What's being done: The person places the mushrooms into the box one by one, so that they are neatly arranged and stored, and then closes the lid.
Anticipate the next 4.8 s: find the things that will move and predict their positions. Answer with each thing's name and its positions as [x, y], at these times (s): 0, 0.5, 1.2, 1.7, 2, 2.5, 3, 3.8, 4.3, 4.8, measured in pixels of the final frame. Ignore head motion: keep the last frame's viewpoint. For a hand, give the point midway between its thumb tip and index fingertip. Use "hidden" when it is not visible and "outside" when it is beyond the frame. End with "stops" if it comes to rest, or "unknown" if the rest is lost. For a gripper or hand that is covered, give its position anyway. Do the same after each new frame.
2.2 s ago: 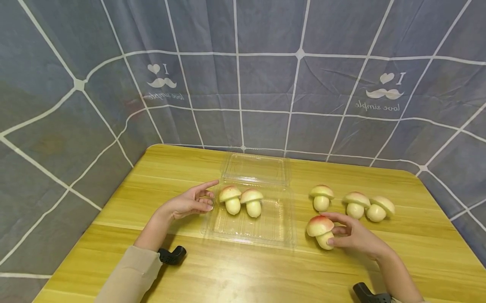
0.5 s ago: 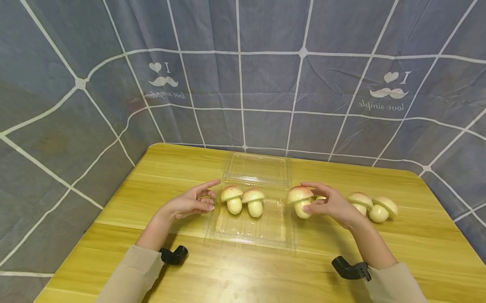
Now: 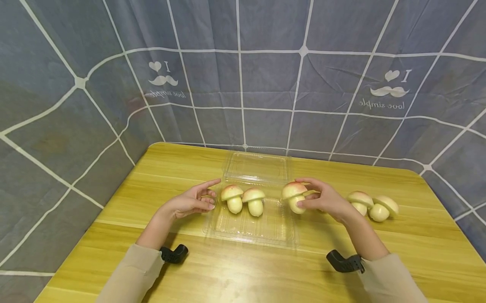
yellow mushroom with red-tipped cap: [295, 196] [289, 194] [281, 195] [277, 197] [277, 198] [276, 198] [275, 203] stops
right hand: [295, 192] [288, 191] [279, 192] [275, 195] [275, 195] [273, 196] [274, 200] [286, 189] [298, 188] [320, 187]

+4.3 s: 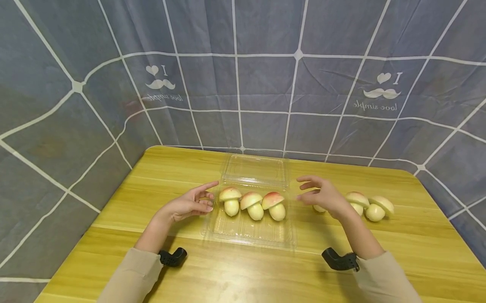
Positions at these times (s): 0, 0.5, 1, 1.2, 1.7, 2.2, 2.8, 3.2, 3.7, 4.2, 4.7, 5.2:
yellow mushroom with red-tipped cap: [320, 206] [320, 206] [320, 206] [320, 206] [319, 199] [319, 197] [317, 195] [317, 195] [319, 195] [317, 193] [310, 192] [296, 189]
right hand: [295, 189] [317, 188] [324, 189] [324, 190] [319, 193] [316, 192] [314, 192] [314, 192] [314, 191] [311, 190] [304, 190] [294, 190]

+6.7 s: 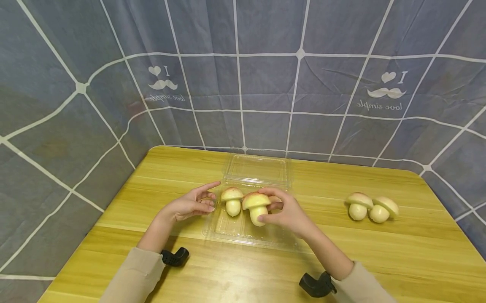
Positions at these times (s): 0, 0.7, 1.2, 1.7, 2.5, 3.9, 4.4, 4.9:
yellow mushroom with red-tipped cap: [257, 207] [242, 215] [236, 218] [231, 218] [227, 218] [227, 220] stops
right hand: [255, 206] [239, 213] [232, 217] [226, 217] [223, 218] [224, 219] [227, 218] [240, 212]

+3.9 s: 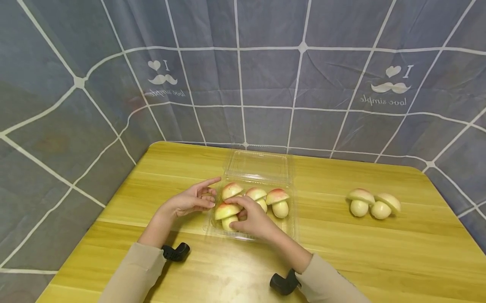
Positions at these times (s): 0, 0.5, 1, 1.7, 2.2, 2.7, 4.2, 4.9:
right hand: [224, 215] [227, 214] [241, 208] [285, 196] [318, 195] [357, 203] [395, 209] [384, 201]

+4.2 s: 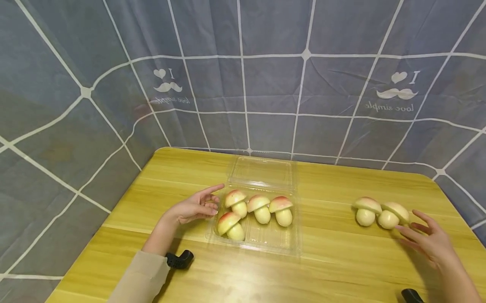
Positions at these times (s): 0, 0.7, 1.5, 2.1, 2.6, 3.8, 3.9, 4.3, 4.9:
yellow mushroom with pale cap: [393, 215] [389, 212] [387, 211] [393, 210] [386, 208] [339, 203] [335, 202] [316, 200] [291, 201]
right hand: [404, 218] [392, 210] [392, 210] [401, 213] [393, 208] [344, 200] [340, 200] [320, 197] [295, 198]

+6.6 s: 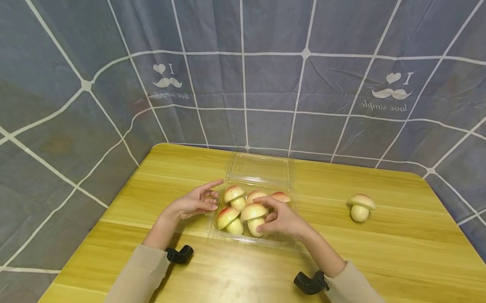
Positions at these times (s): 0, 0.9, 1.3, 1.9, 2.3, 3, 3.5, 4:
right hand: [252, 216] [251, 220] [252, 221] [252, 223] [251, 222] [250, 221] [255, 217] [273, 210]

